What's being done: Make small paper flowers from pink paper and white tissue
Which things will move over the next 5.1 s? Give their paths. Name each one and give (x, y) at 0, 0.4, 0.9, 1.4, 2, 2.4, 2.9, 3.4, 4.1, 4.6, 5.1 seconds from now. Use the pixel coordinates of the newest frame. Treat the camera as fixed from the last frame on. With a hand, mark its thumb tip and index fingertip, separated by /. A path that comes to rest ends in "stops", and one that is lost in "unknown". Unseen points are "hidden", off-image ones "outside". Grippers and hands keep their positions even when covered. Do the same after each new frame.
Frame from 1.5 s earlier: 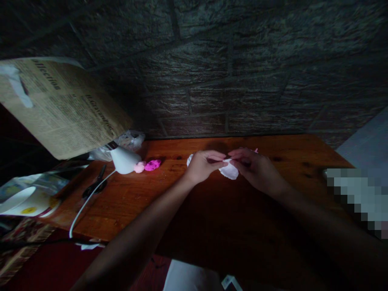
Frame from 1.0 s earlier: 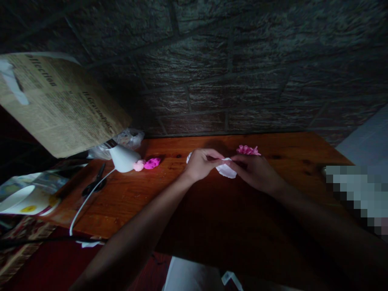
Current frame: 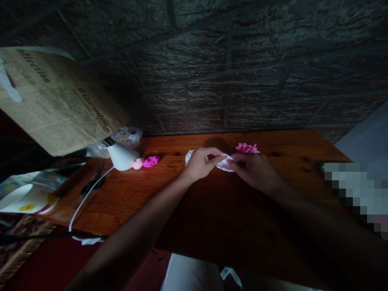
right hand: (230, 162)/(228, 168) (229, 160)/(228, 167) (230, 159)/(228, 164) (229, 160)/(225, 162) (230, 158)/(227, 159) (230, 159)/(227, 162) (231, 159)/(226, 160) (228, 160)/(224, 161) (227, 160)/(224, 160) (227, 157)/(225, 161) (229, 157)/(227, 162)

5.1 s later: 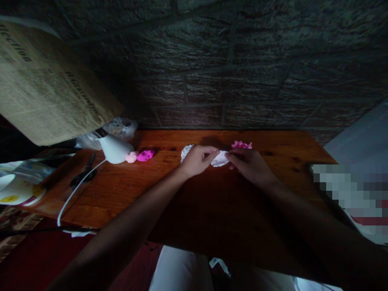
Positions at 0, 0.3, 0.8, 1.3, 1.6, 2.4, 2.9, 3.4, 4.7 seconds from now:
white tissue flower piece: (220, 158) (219, 157) (221, 153) (226, 152) (220, 152) (227, 146) (226, 145) (225, 145) (225, 141)
left hand: (219, 152)/(221, 157) (218, 150)/(219, 154) (213, 138)/(223, 144) (219, 146)/(223, 141) (220, 147)/(221, 144) (221, 152)/(222, 139) (222, 153)/(223, 136) (223, 153)/(225, 135) (200, 135)/(201, 129)
right hand: (225, 154)/(222, 159) (223, 154)/(222, 159) (226, 151)/(223, 157) (229, 149)/(222, 158) (231, 137)/(222, 151) (231, 145)/(231, 145) (231, 143)/(233, 142) (232, 143)/(234, 142) (226, 151)/(226, 150)

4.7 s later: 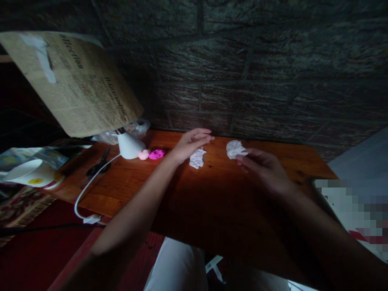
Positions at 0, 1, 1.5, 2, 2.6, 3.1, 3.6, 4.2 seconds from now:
white tissue flower piece: (236, 149) (230, 168) (229, 170) (227, 169) (228, 169) (226, 167) (228, 158) (231, 161)
crumpled white tissue sheet: (197, 158) (217, 168) (216, 167) (213, 169) (205, 157) (198, 157) stops
small white tissue scrap: hidden hidden hidden hidden (245, 151) (238, 156) (236, 156) hidden
left hand: (212, 141)/(212, 135) (228, 159)/(226, 153) (230, 161)/(227, 160) (225, 164)/(227, 162) (209, 158)/(212, 156) (227, 172)/(229, 170) (229, 165)/(227, 159) (234, 165)/(233, 161)
right hand: (236, 158)/(235, 158) (229, 161)/(226, 160) (229, 165)/(225, 163) (230, 168)/(227, 168) (243, 154)/(241, 147) (237, 157)/(235, 154) (234, 159)/(233, 155) (231, 160)/(232, 159)

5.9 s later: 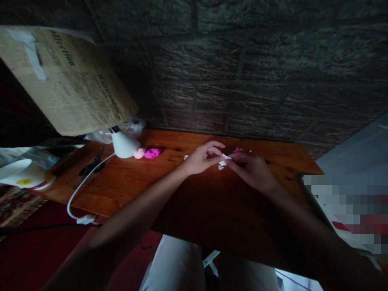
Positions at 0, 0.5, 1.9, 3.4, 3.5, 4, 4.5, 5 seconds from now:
white tissue flower piece: (224, 160) (224, 156) (218, 152) (223, 152) (223, 151) (223, 152) (224, 156) (223, 155)
left hand: (225, 160)/(225, 149) (225, 159)/(223, 158) (222, 149)/(221, 151) (225, 157)/(221, 150) (225, 157)/(221, 150) (225, 159)/(222, 151) stops
right hand: (227, 161)/(224, 162) (228, 157)/(225, 158) (236, 152)/(235, 152) (226, 156)/(227, 157) (226, 155)/(228, 155) (225, 158)/(225, 155) (229, 155)/(227, 152) (227, 155)/(226, 151)

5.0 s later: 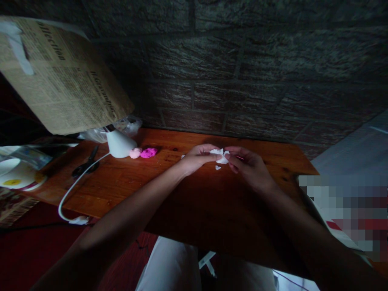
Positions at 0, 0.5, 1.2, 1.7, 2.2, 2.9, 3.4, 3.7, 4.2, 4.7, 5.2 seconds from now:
white tissue flower piece: (220, 155) (219, 157) (219, 158) (214, 149) (217, 158) (217, 156) (216, 157) (216, 158) (217, 155) stops
left hand: (222, 159)/(221, 153) (222, 159)/(220, 153) (224, 164)/(223, 156) (215, 154)/(213, 148) (220, 161)/(219, 157) (219, 155)/(217, 152) (221, 160)/(219, 152) (220, 154)/(217, 150) (216, 151)/(214, 147) (221, 158)/(219, 149) (222, 160)/(219, 153)
right hand: (224, 155)/(223, 151) (224, 158)/(223, 150) (222, 157)/(223, 152) (218, 170)/(217, 168) (223, 159)/(219, 158) (223, 159)/(221, 159) (221, 162)/(220, 160) (221, 162)/(222, 161) (226, 156)/(226, 154) (222, 159)/(222, 158) (222, 160)/(223, 157)

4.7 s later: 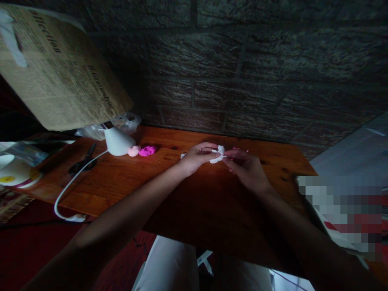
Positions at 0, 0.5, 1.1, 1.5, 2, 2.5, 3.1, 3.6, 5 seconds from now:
white tissue flower piece: (218, 154) (218, 155) (214, 152) (221, 156) (219, 158) (222, 160) (221, 162) (221, 160) (221, 159)
left hand: (221, 157)/(218, 148) (222, 159)/(219, 152) (217, 157)/(216, 151) (224, 161)/(222, 154) (224, 157)/(223, 151) (223, 162)/(223, 152) (223, 165)/(223, 155) (223, 160)/(222, 153) (222, 157)/(218, 160)

